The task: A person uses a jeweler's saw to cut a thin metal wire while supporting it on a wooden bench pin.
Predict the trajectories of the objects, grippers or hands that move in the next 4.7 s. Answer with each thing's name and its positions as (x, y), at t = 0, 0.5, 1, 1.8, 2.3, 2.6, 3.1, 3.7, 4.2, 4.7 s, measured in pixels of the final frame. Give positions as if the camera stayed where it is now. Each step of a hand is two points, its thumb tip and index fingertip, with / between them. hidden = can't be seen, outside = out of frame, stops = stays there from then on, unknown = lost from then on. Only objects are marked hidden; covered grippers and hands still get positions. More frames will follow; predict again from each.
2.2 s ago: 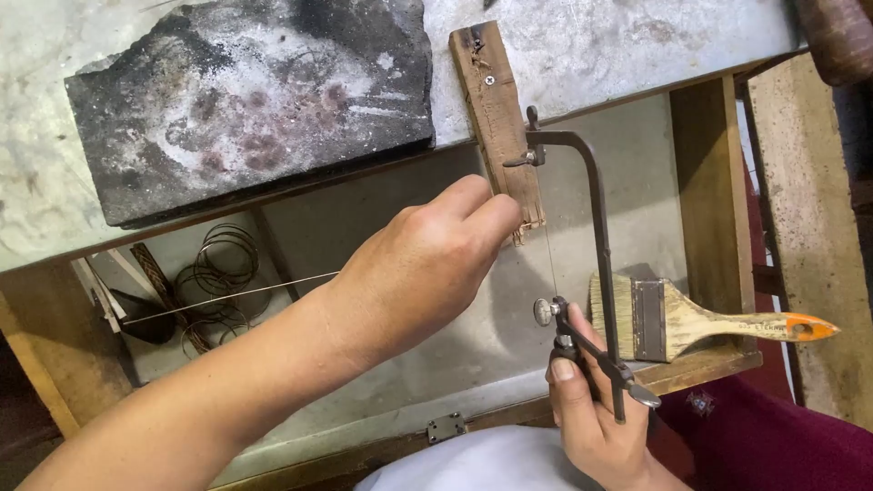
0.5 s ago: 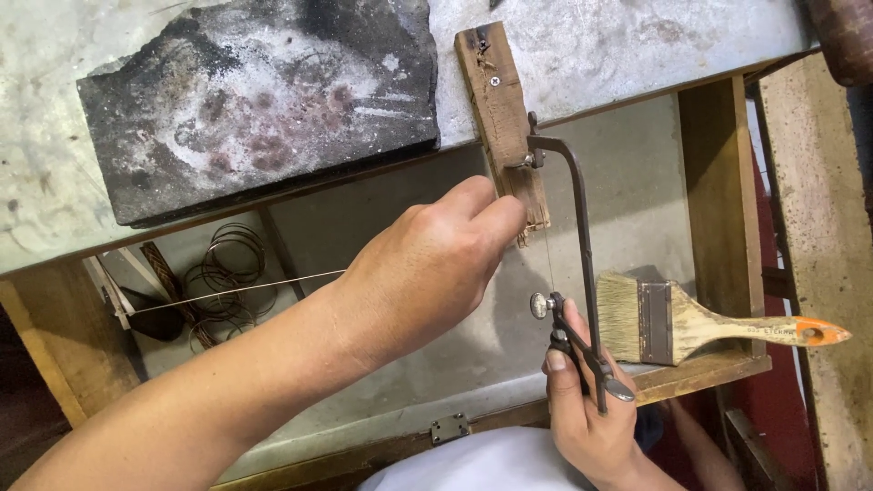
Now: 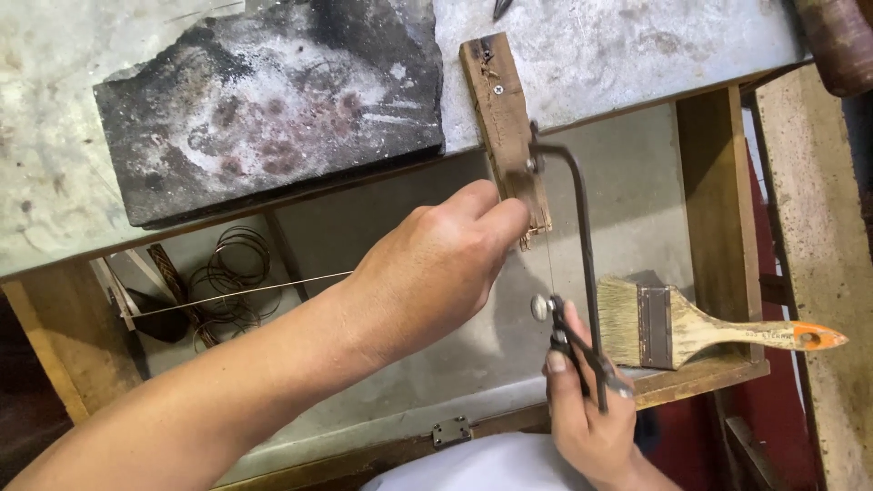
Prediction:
jeweler's saw: (589, 277) (619, 266) (726, 269) (725, 286) (712, 295) (687, 295) (713, 308) (587, 331) (466, 369) (513, 334)
long thin metal wire: (303, 281) (298, 284) (299, 294) hidden hidden hidden (289, 482) outside outside (366, 478)
left hand: (477, 237)/(489, 247) (472, 242)/(493, 247) (486, 235)/(484, 249) (459, 352)/(455, 349) (423, 336)/(436, 311) (423, 332)/(441, 299) (436, 337)/(442, 323) (470, 367)/(474, 356) (452, 421)/(462, 386) (215, 452)/(200, 456)
right hand: (557, 364)/(573, 313) (569, 360)/(578, 302) (610, 369)/(631, 311) (614, 364)/(637, 311) (608, 365)/(627, 312) (596, 368)/(616, 313) (595, 388)/(601, 338) (527, 440)/(526, 382) outside/(470, 440) (514, 453)/(500, 398)

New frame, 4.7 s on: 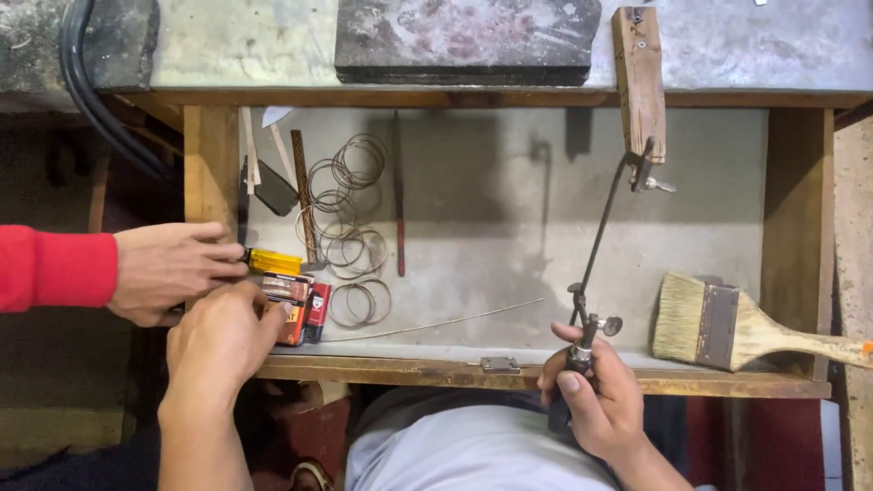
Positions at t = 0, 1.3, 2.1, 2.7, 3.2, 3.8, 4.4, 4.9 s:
jeweler's saw: (591, 266) (594, 262) (592, 262) (591, 254) (578, 204) (523, 196) (550, 163) (524, 138)
red-handled pliers: outside outside outside outside outside outside (733, 221) (719, 266)
bundle of thin saw blades: hidden hidden (495, 220) (486, 236) (490, 197) stops
left hand: (284, 309)/(265, 315) (267, 283)/(249, 271) (470, 224)/(480, 223) (461, 248)/(460, 242) (580, 207)/(586, 240) (524, 197)/(535, 236) (559, 172)/(545, 208) (535, 141)/(510, 152)
right hand: (569, 374)/(560, 331) (573, 363)/(563, 323) (569, 363)/(561, 321) (578, 381)/(563, 330) (601, 366)/(571, 324) outside (742, 230)/(708, 230) (734, 257)/(689, 297)

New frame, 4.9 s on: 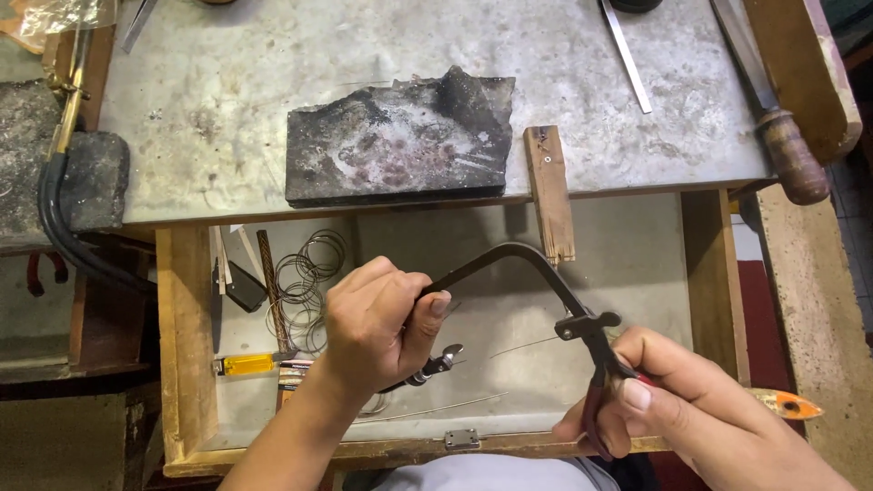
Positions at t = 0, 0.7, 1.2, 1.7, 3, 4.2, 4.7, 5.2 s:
jeweler's saw: (434, 289) (461, 285) (450, 265) (469, 284) (451, 314) (449, 304) stops
red-handled pliers: (610, 375) (589, 335) (534, 381) (525, 379) (500, 367) (527, 342) (518, 352) (518, 343)
broken saw blade piece: (522, 346) (543, 329) hidden hidden hidden hidden hidden (444, 274)
left hand: (439, 299)/(427, 295) (465, 292)/(450, 318) (454, 276)/(457, 303) (467, 260)/(480, 303) (446, 294)/(457, 331) (457, 317)/(454, 329) (464, 321)/(456, 333) (446, 302)/(440, 315)
right hand: (614, 373)/(589, 403) (591, 342)/(557, 379) (527, 392)/(512, 399) (509, 382)/(510, 394) (490, 374)/(476, 348) (509, 345)/(497, 341) (482, 361)/(479, 333) (498, 340)/(492, 322)

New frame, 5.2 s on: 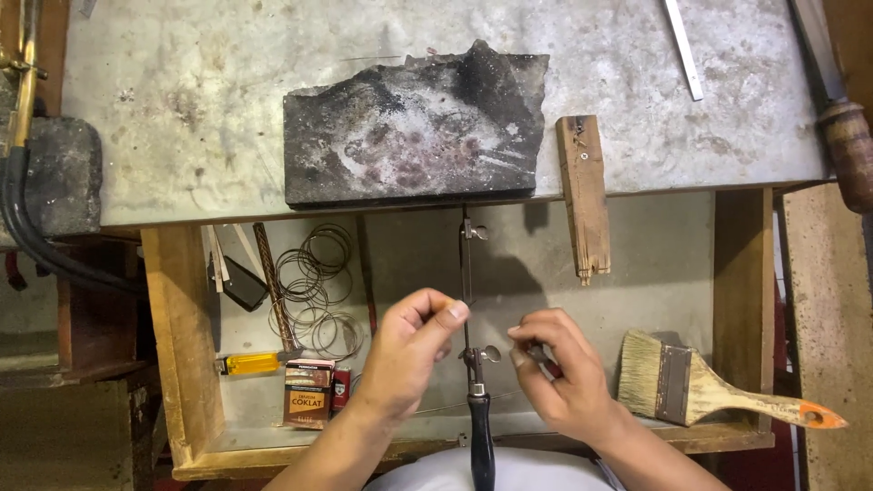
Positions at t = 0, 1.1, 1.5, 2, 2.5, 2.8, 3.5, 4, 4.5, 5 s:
red-handled pliers: (543, 359) (513, 245) (539, 309) (575, 339) (566, 340) (564, 342) (574, 356) (587, 403) (615, 405) (617, 407)
bundle of thin saw blades: (445, 355) (445, 355) (445, 355) (445, 355) (450, 323) (454, 322) (401, 312) (494, 308) (513, 316) (517, 327)
broken saw blade piece: (461, 280) (468, 258) hidden hidden hidden hidden hidden hidden hidden hidden
left hand: (464, 310)/(457, 324) (475, 275)/(478, 284) (405, 134)/(385, 150) (365, 176)/(367, 193) (446, 329)/(433, 333) (447, 333)/(434, 340) (412, 306)/(413, 319) (480, 302)/(473, 270) (498, 305)/(503, 275) (497, 306)/(506, 274)
right hand: (520, 352)/(514, 334) (493, 246)/(485, 243) (517, 315)/(502, 311) (553, 341)/(540, 335) (545, 344)/(532, 337) (544, 345)/(532, 339) (550, 355)/(537, 346) (535, 415)/(532, 381) (564, 410)/(557, 385) (565, 409)/(555, 389)

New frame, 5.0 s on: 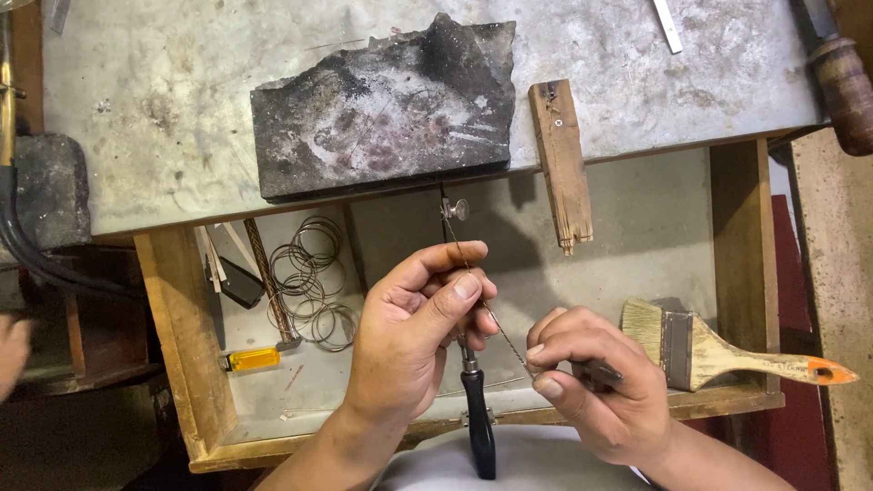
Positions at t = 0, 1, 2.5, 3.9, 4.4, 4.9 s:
red-handled pliers: (595, 374) (586, 381) (569, 382) (573, 378) (577, 375) (638, 319)
bundle of thin saw blades: (486, 300) (482, 302) (476, 298) (485, 303) (489, 298) (526, 335)
left hand: (470, 282)/(481, 250) (475, 287)/(483, 256) (475, 290)/(487, 264) (485, 297)/(496, 269) (490, 301)/(500, 273) (526, 349)/(543, 326)
right hand: (544, 379)/(534, 360) (527, 398)/(522, 365) (525, 390)/(516, 380) (517, 405)/(518, 369) (521, 396)/(522, 366) (581, 320)/(579, 283)

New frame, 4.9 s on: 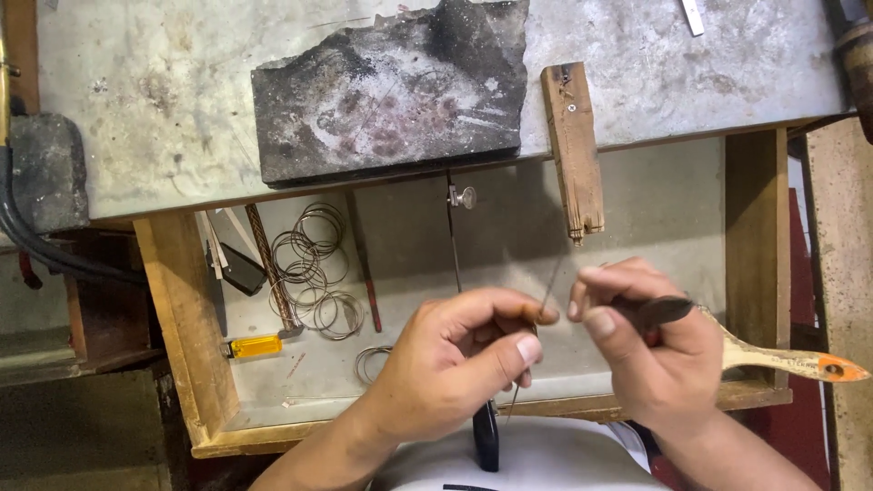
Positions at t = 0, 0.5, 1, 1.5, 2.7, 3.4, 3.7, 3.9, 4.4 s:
red-handled pliers: (651, 315) (667, 312) (676, 315) (675, 297) (704, 271) (709, 285) (709, 288) (808, 251) (741, 251)
bundle of thin saw blades: (535, 330) (549, 351) (550, 351) (540, 347) (489, 331) (501, 339) (497, 334) (440, 266) (321, 125)
left hand: (534, 344)/(552, 320) (547, 368)/(564, 348) (548, 363)/(563, 346) (529, 357)/(539, 354) (478, 338)/(483, 341) (499, 343)/(496, 350) (489, 335)/(492, 340) (454, 316)/(468, 319) (306, 128)/(303, 142)
right hand: (592, 315)/(590, 277) (600, 310)/(604, 268) (602, 316)/(616, 281) (627, 292)/(634, 286) (643, 281)/(639, 268) (656, 287)/(636, 292) (658, 290)/(637, 294) (782, 222)/(763, 240) (691, 244)/(675, 253)

